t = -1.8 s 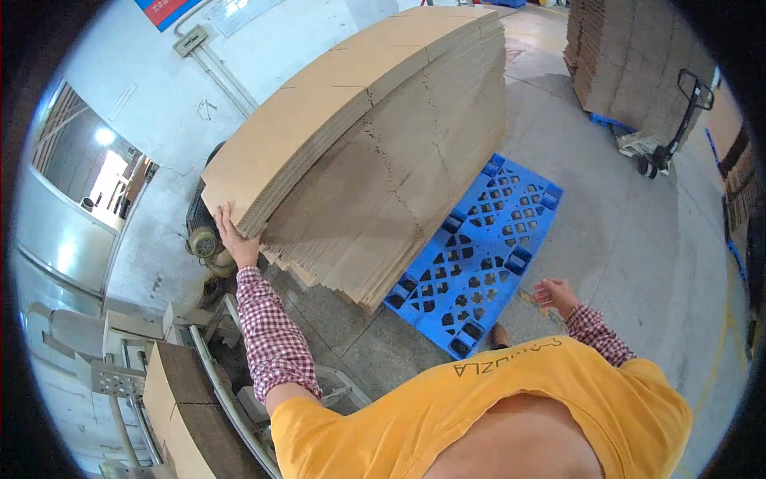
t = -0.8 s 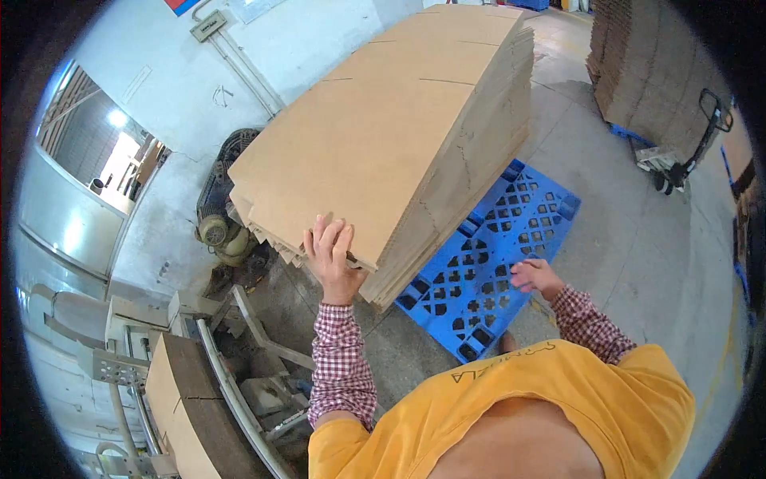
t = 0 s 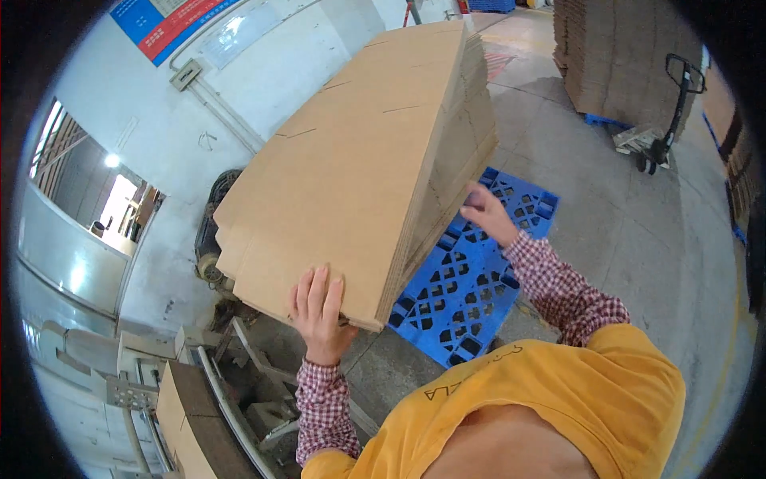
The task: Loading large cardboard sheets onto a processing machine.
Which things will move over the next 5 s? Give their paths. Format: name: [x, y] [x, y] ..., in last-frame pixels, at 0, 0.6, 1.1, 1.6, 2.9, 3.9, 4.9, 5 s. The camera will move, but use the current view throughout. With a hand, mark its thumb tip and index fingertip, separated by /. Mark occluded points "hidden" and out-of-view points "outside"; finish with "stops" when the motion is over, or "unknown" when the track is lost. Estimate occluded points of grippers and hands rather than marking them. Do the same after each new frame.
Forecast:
bundle of flat cardboard sheets: [353, 168] [309, 199] [213, 206] [201, 214] [215, 230] [326, 445] outside outside
left hand: [361, 305]/[334, 280] [212, 423]/[194, 388] [74, 332]/[77, 327] [68, 325]/[72, 312] unknown
right hand: [463, 211]/[468, 193] [407, 121]/[389, 49] [157, 84]/[155, 59] [127, 103]/[128, 80] [360, 164]/[337, 171] [377, 175]/[361, 185] [265, 429]/[269, 427] [264, 432]/[269, 428]

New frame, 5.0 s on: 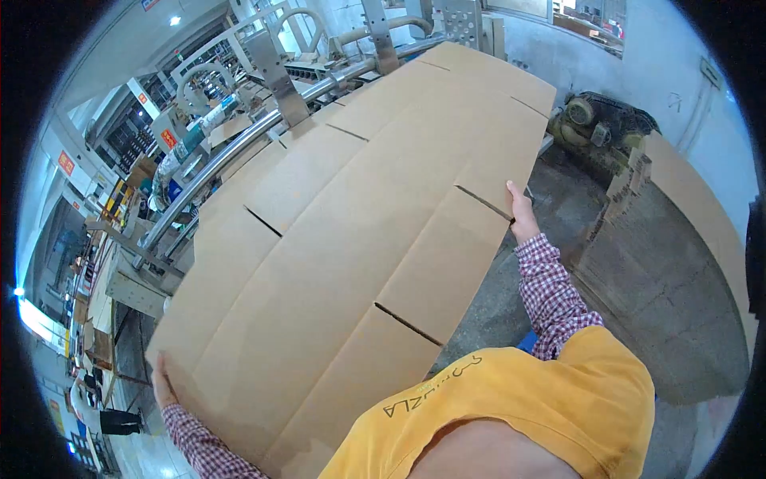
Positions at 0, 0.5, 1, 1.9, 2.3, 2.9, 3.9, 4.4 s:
bundle of flat cardboard sheets: [353, 245] [346, 208] [341, 212] [332, 145] [339, 149] [354, 147] [309, 179] [264, 203]
left hand: [155, 359]/[164, 353] [177, 290]/[182, 297] [234, 456]/[230, 450] [189, 291]/[184, 302] [196, 301]/[193, 312] [181, 321]/[184, 331] [175, 329]/[174, 336] [207, 298]/[204, 300]
right hand: [508, 182]/[503, 185] [494, 144]/[491, 148] [500, 141]/[490, 144] [431, 106]/[432, 114] [475, 98]/[472, 109] [483, 85]/[494, 91] [466, 99]/[475, 99] [328, 157]/[321, 142]

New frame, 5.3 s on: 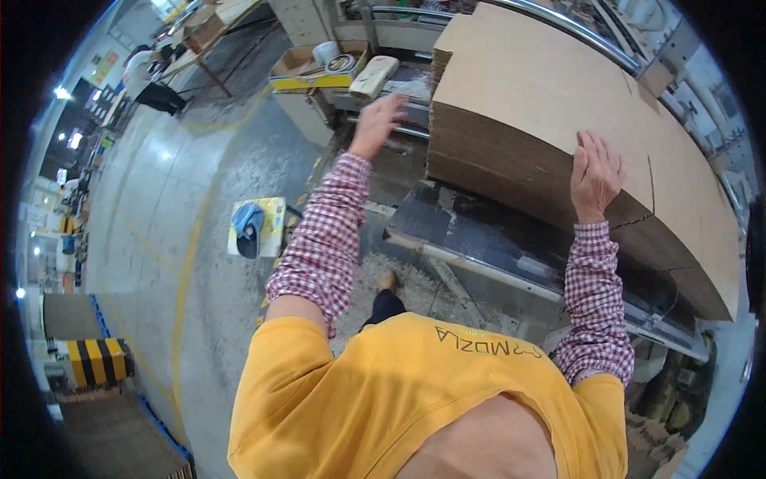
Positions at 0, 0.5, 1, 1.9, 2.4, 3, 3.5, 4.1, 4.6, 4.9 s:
pale wooden block: [375, 75] [389, 81] [398, 64] [410, 43] [648, 236] [664, 259] [700, 320] [701, 301] [708, 286] [704, 290]
left hand: [391, 95]/[403, 96] [400, 102]/[380, 86] [414, 92]/[405, 84] [388, 78]/[403, 72] [584, 172]/[614, 136] [470, 84]/[471, 75] [459, 80]/[459, 75] [417, 75]/[412, 67] [424, 85]/[424, 71] [428, 79]/[429, 70]
right hand: [579, 145]/[584, 131] [622, 178]/[622, 161] [626, 195]/[647, 205] [599, 177]/[628, 186] [645, 229]/[655, 236] [664, 245]/[661, 280] [709, 324]/[701, 335] [707, 300]/[698, 312] [711, 279]/[706, 301] [710, 286]/[702, 304]

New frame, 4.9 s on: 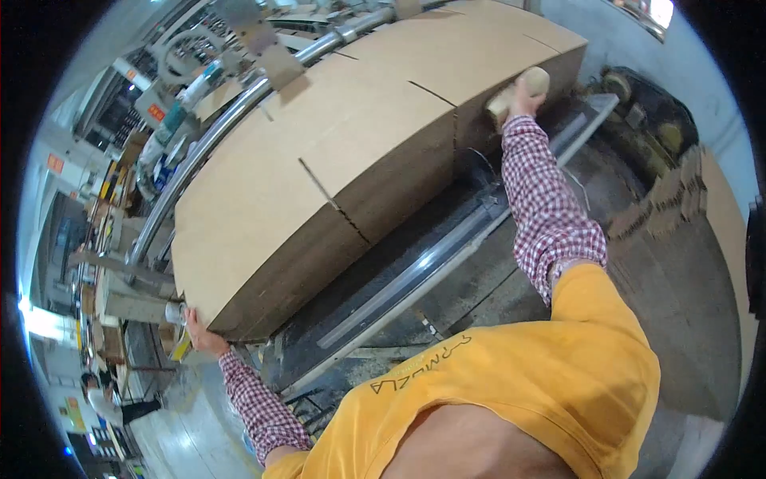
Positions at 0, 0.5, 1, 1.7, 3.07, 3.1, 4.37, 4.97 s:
bundle of flat cardboard sheets: hidden hidden hidden hidden hidden hidden [724, 230] [736, 282]
pale wooden block: [517, 96] [512, 96] [145, 375] [162, 356] [153, 354] [153, 354] hidden hidden
left hand: [192, 323]/[190, 311] [200, 321]/[197, 317] [235, 334]/[173, 274] [210, 307]/[203, 299] [311, 405]/[305, 404] [316, 414]/[310, 412] [671, 174]/[666, 174] [687, 200]/[679, 187]
right hand: [522, 80]/[544, 96] [520, 75]/[529, 78] [169, 301]/[160, 231] [288, 244]/[308, 254] [340, 265]/[326, 260] [344, 268]/[327, 262] [637, 422]/[634, 411] [609, 439]/[606, 433]

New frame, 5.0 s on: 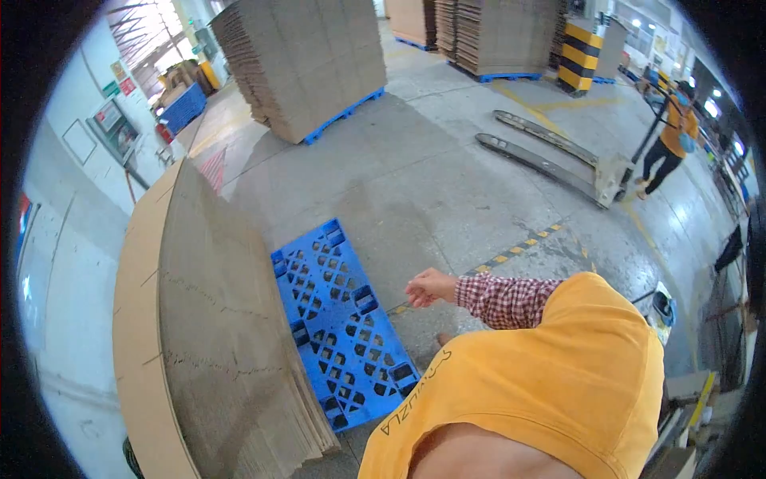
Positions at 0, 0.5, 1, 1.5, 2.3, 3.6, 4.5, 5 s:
bundle of flat cardboard sheets: [141, 311] [134, 350] [129, 341] [138, 316] [207, 364] [261, 366] [316, 343] [476, 423]
left hand: [174, 434]/[179, 446] outside outside outside outside [407, 447]/[393, 463] [440, 436]/[418, 455] outside
right hand: [408, 285]/[407, 294] [403, 296]/[402, 306] [401, 298]/[400, 308] [416, 290]/[416, 300] [386, 287]/[386, 294] [295, 293]/[286, 303] [303, 273]/[286, 251] [211, 241]/[151, 223]

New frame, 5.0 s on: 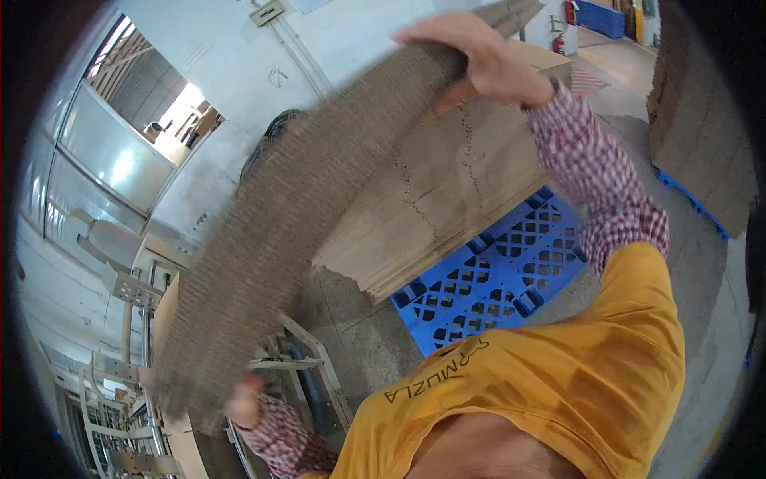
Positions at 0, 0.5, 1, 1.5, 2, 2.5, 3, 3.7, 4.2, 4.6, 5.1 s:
bundle of flat cardboard sheets: [305, 198] [256, 162] [253, 147] [253, 155] [249, 165] [263, 160] [276, 187] [268, 284] [299, 355] [313, 384] outside
left hand: [229, 358]/[193, 335] [131, 253]/[138, 244] [130, 232]/[132, 225] [123, 209]/[120, 204] [120, 233]/[122, 225] [94, 221]/[96, 216] [104, 283]/[106, 276] outside outside unknown
right hand: [442, 87]/[405, 41] [225, 74]/[225, 63] [224, 47]/[239, 45] [215, 31]/[244, 24] [217, 34]/[243, 30] [421, 116]/[423, 126] [426, 135]/[413, 139] [440, 158]/[431, 159] [455, 181]/[436, 183] [407, 185]/[392, 190] [249, 302]/[243, 311]

